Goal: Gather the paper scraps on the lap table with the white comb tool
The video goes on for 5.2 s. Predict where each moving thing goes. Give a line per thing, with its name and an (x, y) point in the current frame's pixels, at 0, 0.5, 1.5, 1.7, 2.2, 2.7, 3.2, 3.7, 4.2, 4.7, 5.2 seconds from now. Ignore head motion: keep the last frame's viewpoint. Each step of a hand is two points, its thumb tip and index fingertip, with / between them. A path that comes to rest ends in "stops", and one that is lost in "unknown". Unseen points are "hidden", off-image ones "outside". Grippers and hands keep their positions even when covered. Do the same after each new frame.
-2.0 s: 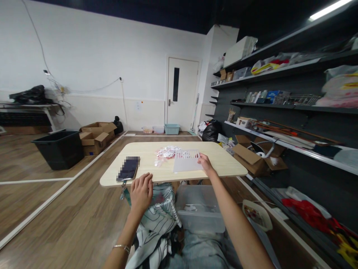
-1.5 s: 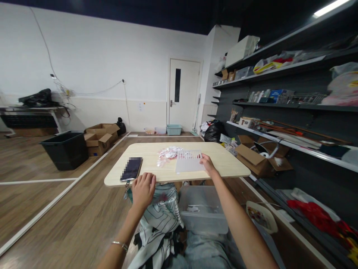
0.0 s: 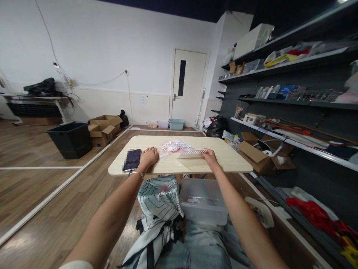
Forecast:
white card with rows of colored samples: (192, 154) (194, 158) (194, 157) (194, 157) (195, 159) (195, 158) (194, 157) (198, 161) stops

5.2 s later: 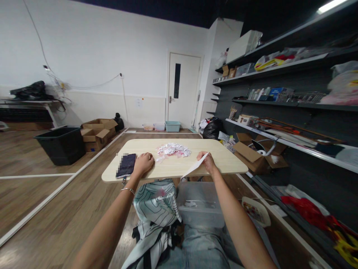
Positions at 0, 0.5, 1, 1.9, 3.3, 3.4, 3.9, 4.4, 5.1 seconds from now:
white card with rows of colored samples: (195, 165) (193, 161) (191, 159) (190, 158) (184, 157) (183, 157) (182, 160) (184, 158) (185, 157)
right hand: (201, 157)/(200, 160) (201, 156)/(200, 156) (199, 155)/(200, 156) (199, 156)/(198, 156) (190, 157)/(190, 156) (190, 157)/(189, 157) (189, 158)/(192, 161) (191, 157)/(190, 159) (191, 157)/(189, 157)

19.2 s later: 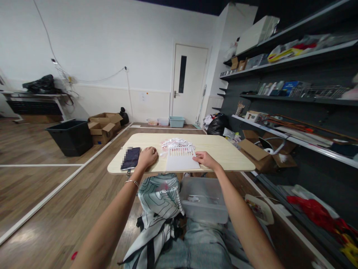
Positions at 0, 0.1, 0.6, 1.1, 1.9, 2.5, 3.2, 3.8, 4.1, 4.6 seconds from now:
white card with rows of colored samples: (182, 157) (183, 157) (183, 157) (183, 155) (182, 156) (194, 144) (199, 148) (199, 148) (197, 149) (194, 151)
right hand: (192, 159)/(193, 160) (193, 158)/(194, 159) (193, 157)/(194, 157) (194, 156)/(194, 156) (193, 158)/(195, 160) (204, 145)/(205, 147) (211, 143)/(208, 147) (211, 143)/(209, 149) (209, 144)/(208, 150) (206, 145)/(206, 151)

